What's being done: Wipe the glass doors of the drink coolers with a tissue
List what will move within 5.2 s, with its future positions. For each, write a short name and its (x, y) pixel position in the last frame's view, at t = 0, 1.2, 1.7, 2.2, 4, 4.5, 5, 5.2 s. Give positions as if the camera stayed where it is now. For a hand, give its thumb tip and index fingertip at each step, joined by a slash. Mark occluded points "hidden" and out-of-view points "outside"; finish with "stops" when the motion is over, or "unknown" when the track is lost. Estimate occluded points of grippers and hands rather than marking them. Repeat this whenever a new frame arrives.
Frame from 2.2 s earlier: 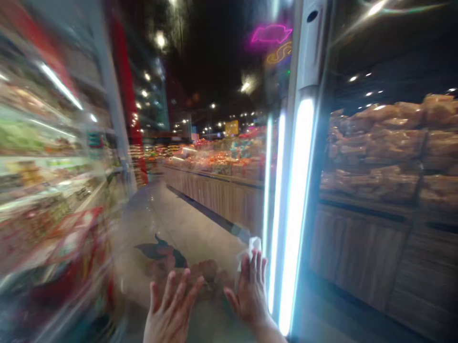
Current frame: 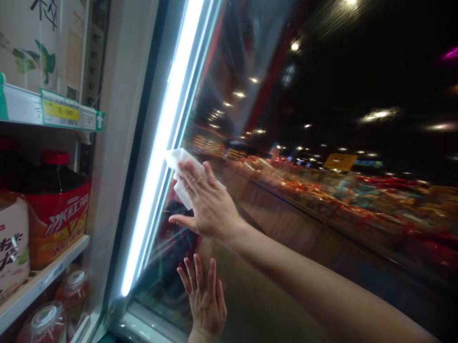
white tissue: (186, 176) outside outside (392, 326) outside outside (424, 176) outside
left hand: (213, 279)/(210, 261) (222, 324)/(236, 310) (199, 303)/(211, 292) (221, 301)/(231, 290) unknown
right hand: (165, 231)/(173, 182) outside outside (335, 331)/(390, 332) (381, 284)/(450, 263) (427, 263)/outside (410, 201)/outside outside

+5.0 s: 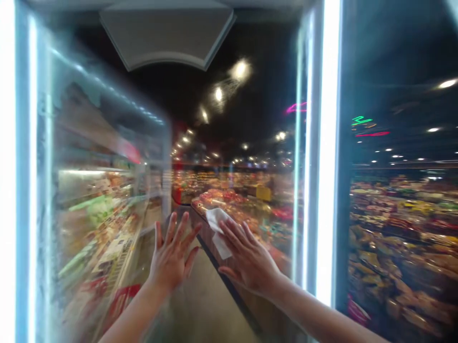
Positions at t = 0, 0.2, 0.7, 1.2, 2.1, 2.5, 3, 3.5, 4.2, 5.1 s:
white tissue: (220, 232) (248, 151) (155, 154) (103, 190) (76, 163) (119, 111) (229, 90) (248, 153) (176, 168) (83, 194)
left hand: (193, 246)/(198, 224) (168, 229)/(172, 208) (132, 228)/(134, 207) (117, 232)/(114, 211) (111, 249)/(102, 228) (119, 224)/(108, 203) (194, 195)/(189, 168) (238, 194)/(239, 165) (176, 200)/(171, 174) (86, 243)/(61, 222)
right hand: (224, 247)/(225, 213) (224, 191)/(236, 159) (148, 192)/(150, 159) (108, 208)/(103, 176) (75, 196)/(77, 165) (114, 148)/(121, 116) (205, 133)/(215, 98) (249, 177)/(258, 131) (188, 190)/(182, 148) (89, 233)/(78, 198)

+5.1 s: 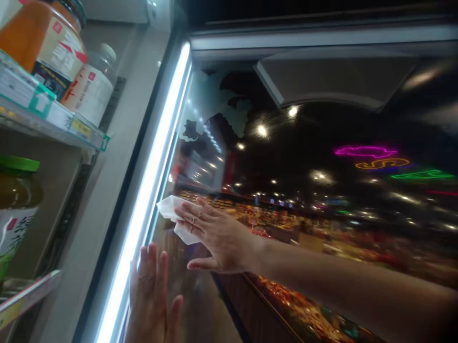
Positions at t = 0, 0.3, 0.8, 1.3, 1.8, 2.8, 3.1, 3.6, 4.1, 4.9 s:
white tissue: (180, 217) (187, 213) (272, 205) (416, 298) (433, 253) (298, 342) (214, 257) (170, 315) (162, 250) (273, 315)
left hand: (179, 286)/(169, 253) (199, 227)/(182, 196) (313, 266)/(323, 225) outside outside outside/(341, 332) (229, 307)/(242, 276) (185, 313)/(193, 283) (177, 282)/(174, 250) outside/(305, 323)
right hand: (185, 272)/(175, 221) (237, 272)/(227, 232) (421, 325)/outside outside outside outside/(412, 335) (321, 336)/(359, 305) (315, 339)/(355, 308) outside/(332, 318) outside

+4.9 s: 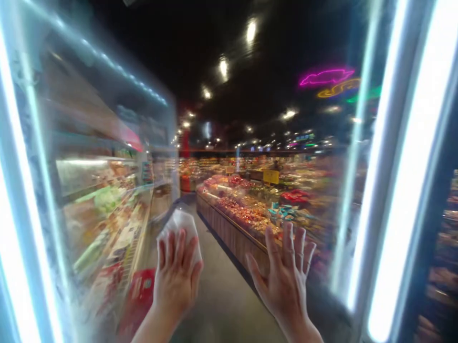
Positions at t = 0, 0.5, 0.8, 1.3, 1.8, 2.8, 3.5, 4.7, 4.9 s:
white tissue: (179, 234) (230, 207) (252, 226) (241, 230) (160, 221) (111, 219) (239, 247) (181, 193) (149, 166)
left hand: (198, 255)/(194, 232) (254, 255)/(257, 229) (269, 264)/(274, 239) (263, 261)/(265, 248) (184, 246)/(185, 220) (143, 246)/(134, 213) (270, 280)/(285, 244) (204, 225)/(215, 189) (185, 205)/(179, 166)
right hand: (250, 251)/(271, 228) (282, 251)/(305, 228) (292, 253)/(313, 230) (279, 253)/(300, 231) (232, 246)/(243, 224) (211, 239)/(215, 215) (288, 249)/(304, 226) (234, 205)/(230, 179) (218, 201)/(212, 173)

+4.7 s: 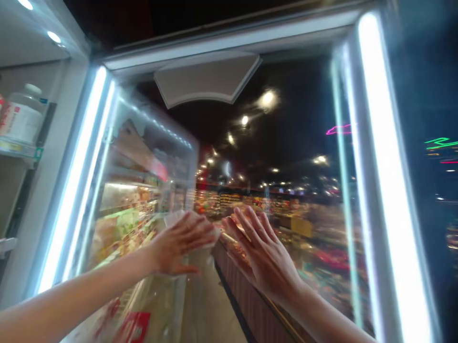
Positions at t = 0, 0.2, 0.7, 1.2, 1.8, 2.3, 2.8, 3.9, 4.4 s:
white tissue: (185, 224) (165, 197) (132, 224) (120, 217) (131, 160) (204, 168) (239, 150) (145, 138) (131, 139)
left hand: (201, 261)/(214, 226) (186, 236)/(187, 200) (148, 247)/(150, 212) (141, 236)/(141, 205) (157, 185)/(153, 158) (226, 198)/(231, 161) (273, 178)/(276, 143) (165, 144)/(162, 121) (151, 152)/(149, 130)
right hand: (231, 246)/(225, 219) (216, 239)/(211, 211) (189, 228)/(183, 201) (183, 222)/(176, 197) (209, 203)/(203, 176) (262, 194)/(261, 161) (278, 175)/(282, 137) (185, 171)/(191, 139) (171, 172)/(171, 142)

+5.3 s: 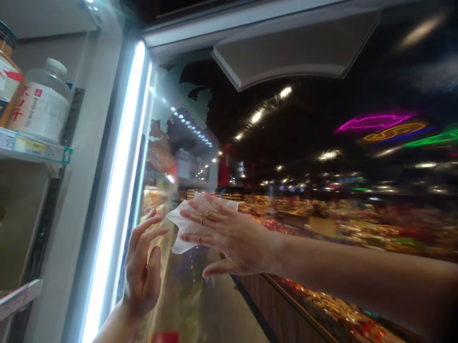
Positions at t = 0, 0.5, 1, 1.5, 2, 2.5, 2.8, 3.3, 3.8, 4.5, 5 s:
white tissue: (197, 221) (190, 221) (247, 119) (268, 206) (401, 244) outside outside outside (245, 295) (175, 250) (185, 319)
left hand: (157, 244)/(170, 226) (159, 260)/(153, 227) (165, 266)/(155, 230) (214, 259)/(216, 225) (295, 278)/(309, 236) (345, 331)/(346, 284) outside/(322, 298) outside/(237, 303) outside/(177, 311) outside/(154, 312) outside/(152, 330)
right hand: (200, 276)/(178, 233) (192, 257)/(174, 209) (216, 179)/(215, 141) (264, 261)/(246, 203) (377, 298)/(378, 231) (409, 339)/outside outside/(453, 298) outside/(342, 322) outside/(224, 294) (171, 303)/(158, 248) outside/(168, 308)

